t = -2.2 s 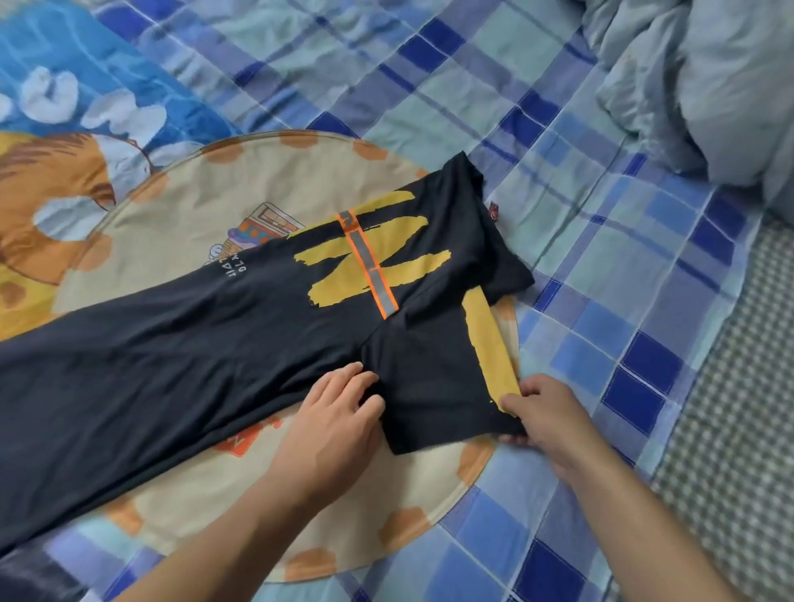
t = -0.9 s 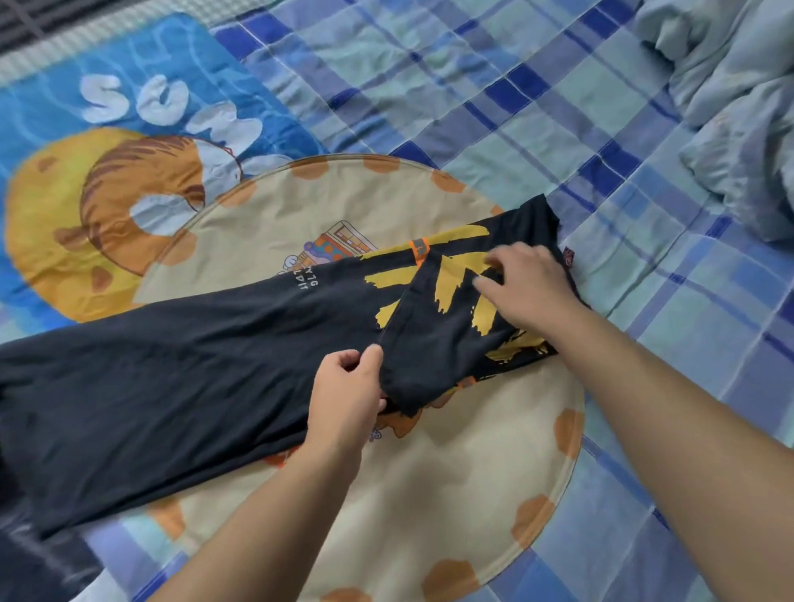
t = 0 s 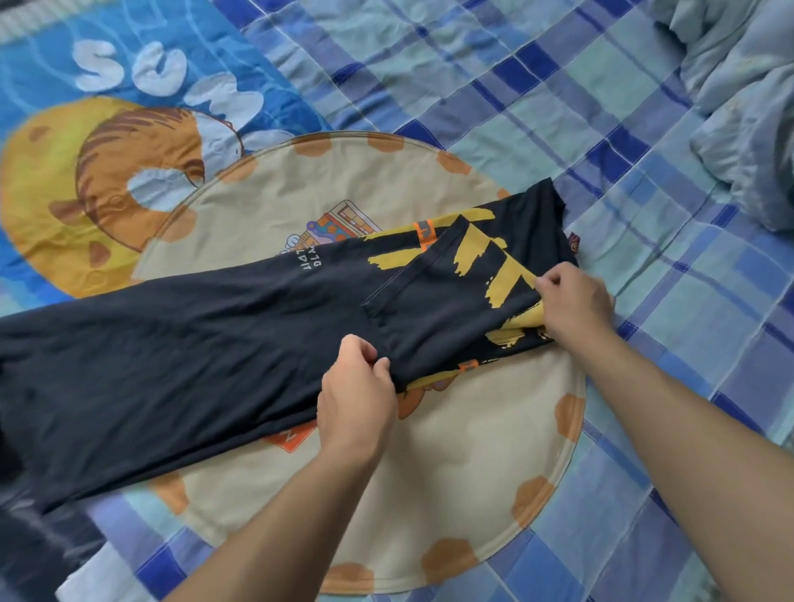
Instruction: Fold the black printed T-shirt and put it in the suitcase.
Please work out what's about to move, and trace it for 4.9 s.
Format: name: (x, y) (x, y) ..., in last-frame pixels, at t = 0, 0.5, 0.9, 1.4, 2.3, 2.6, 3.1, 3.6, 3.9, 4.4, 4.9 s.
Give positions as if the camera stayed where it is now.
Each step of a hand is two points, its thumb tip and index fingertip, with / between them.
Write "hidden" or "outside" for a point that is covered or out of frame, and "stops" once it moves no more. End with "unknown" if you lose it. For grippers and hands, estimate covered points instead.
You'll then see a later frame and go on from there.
black T-shirt with yellow brushstroke print: (304, 335) (347, 320) (331, 327) (253, 372) (347, 344) (335, 343) (347, 339) (282, 357) (287, 362) (292, 359) (294, 359)
left hand: (376, 353)/(371, 359) (129, 437)/(103, 404) (33, 419)/(33, 432) (59, 387)/(27, 312) (198, 357)/(209, 309) (300, 375)/(289, 324) (306, 374)/(297, 316) (207, 411)/(198, 351) (179, 394)/(156, 351) (116, 326)/(102, 305) (145, 359)/(132, 400)
right hand: (544, 275)/(545, 284) (344, 331)/(361, 286) (241, 392)/(253, 332) (260, 386)/(278, 328) (299, 390)/(311, 381) (502, 305)/(534, 280) (508, 290)/(523, 265) (314, 352)/(331, 295) (318, 318)/(321, 268) (316, 346)/(320, 295) (316, 350)/(325, 298)

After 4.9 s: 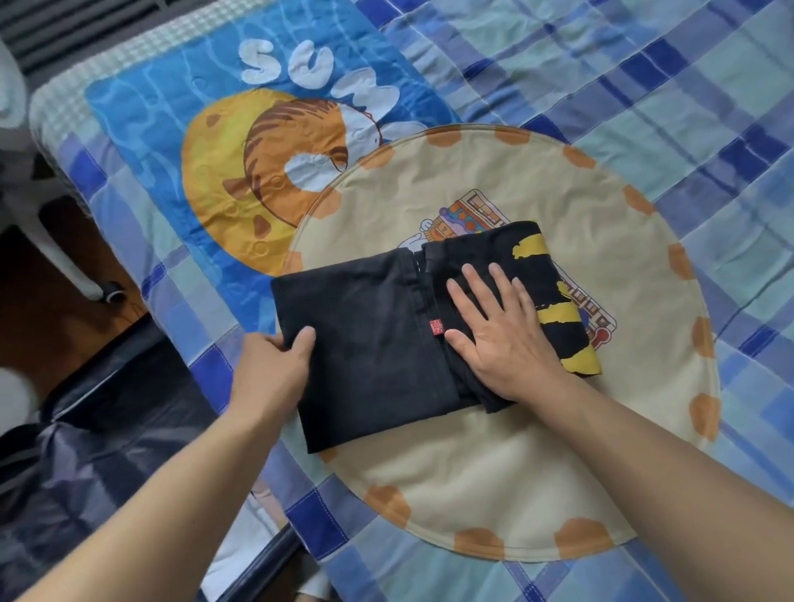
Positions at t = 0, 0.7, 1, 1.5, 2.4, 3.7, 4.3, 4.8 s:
black T-shirt with yellow brushstroke print: (428, 335) (522, 310) (508, 309) (501, 334) (131, 597) (216, 434) stops
left hand: (310, 322)/(293, 358) (502, 310)/(486, 269) (514, 308)/(503, 257) (477, 358)/(461, 339) outside outside unknown
right hand: (451, 328)/(457, 281) (567, 282)/(556, 279) (570, 287)/(589, 249) (521, 365)/(539, 323) (154, 580)/(158, 571) outside unknown

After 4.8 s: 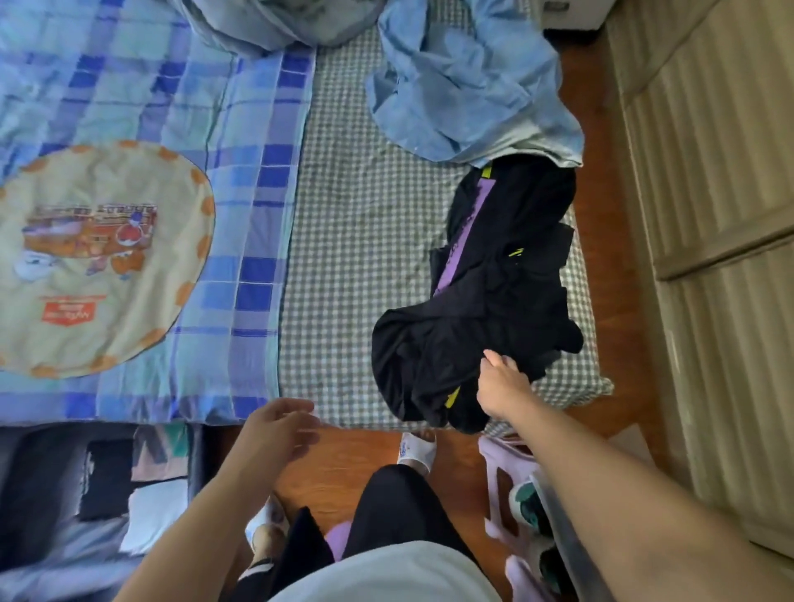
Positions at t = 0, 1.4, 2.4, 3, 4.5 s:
black T-shirt with yellow PROHIBIT print: (465, 348) outside outside outside (111, 375)

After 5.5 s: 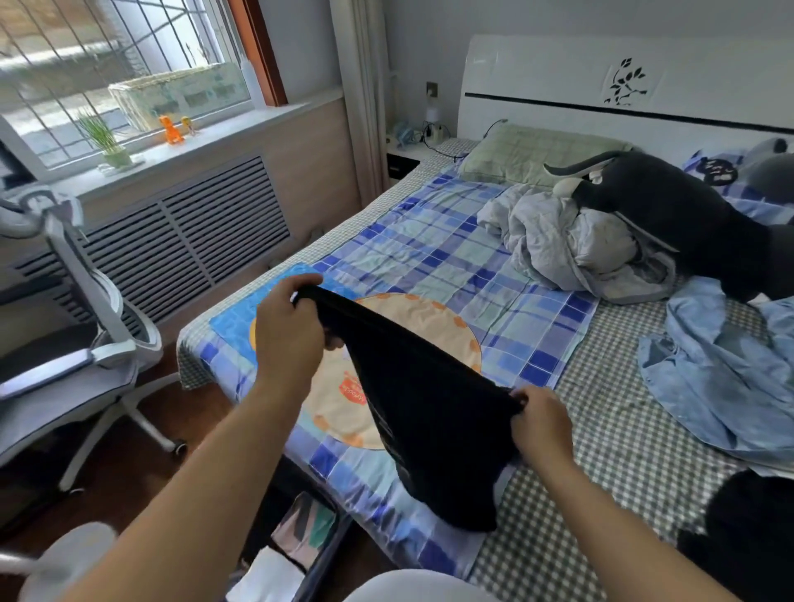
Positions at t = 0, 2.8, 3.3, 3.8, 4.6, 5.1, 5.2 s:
black T-shirt with yellow PROHIBIT print: (428, 416) (298, 459) (290, 117) (341, 343) (367, 384) (359, 397) (357, 402)
left hand: (298, 309)/(321, 280) (178, 352)/(195, 348) outside (218, 360)/(211, 367) (220, 454)/(221, 465) (211, 468)/(217, 470) (211, 476)/(211, 478)
right hand: (521, 407)/(509, 402) (474, 471)/(468, 463) (579, 21)/outside (501, 386)/(498, 368) (509, 472)/(505, 450) (498, 502)/(493, 487) (509, 526)/(499, 504)

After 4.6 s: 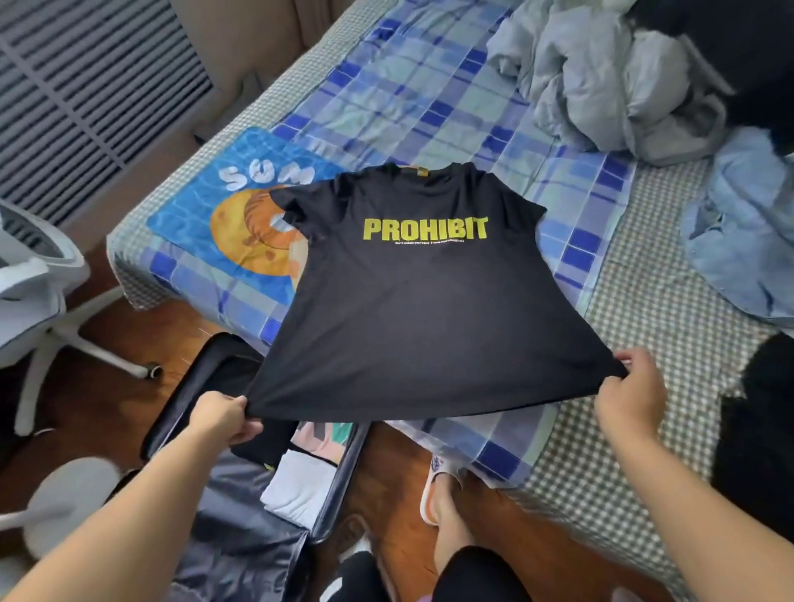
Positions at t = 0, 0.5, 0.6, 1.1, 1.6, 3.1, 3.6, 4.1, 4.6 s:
black T-shirt with yellow PROHIBIT print: (424, 298) (411, 313) (410, 320) (424, 306) (426, 284) (436, 313) (428, 316) (443, 301) (398, 297)
left hand: (242, 401)/(248, 414) (235, 418)/(243, 419) (238, 428)/(239, 429) (344, 336)/(342, 332) (431, 231)/(425, 210) (480, 251)/(486, 243) (483, 251)/(481, 251) (480, 227)/(482, 218) (393, 211)/(402, 200)
right hand: (623, 386)/(614, 361) (596, 412)/(590, 398) (611, 435)/(595, 413) (560, 319)/(562, 324) (527, 215)/(538, 216) (544, 401)/(549, 397) (555, 409)/(553, 420) (538, 402)/(536, 419) (413, 397)/(418, 417)

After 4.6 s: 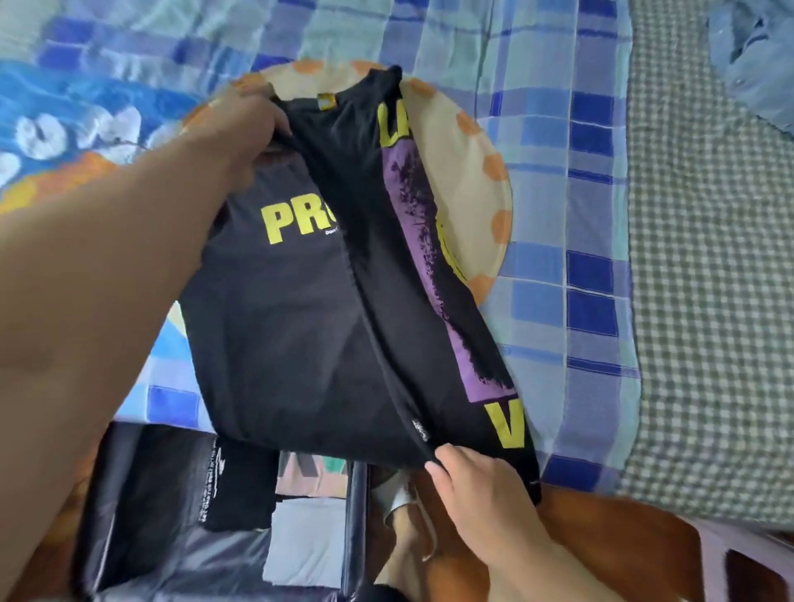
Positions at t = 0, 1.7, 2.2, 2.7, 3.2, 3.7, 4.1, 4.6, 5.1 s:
black T-shirt with yellow PROHIBIT print: (347, 292) (171, 245) hidden (287, 193) (315, 272) (324, 258) (330, 256) (318, 245) (328, 255)
left hand: (284, 137)/(293, 110) outside unknown
right hand: (432, 457)/(446, 476) (570, 119)/(547, 163) unknown

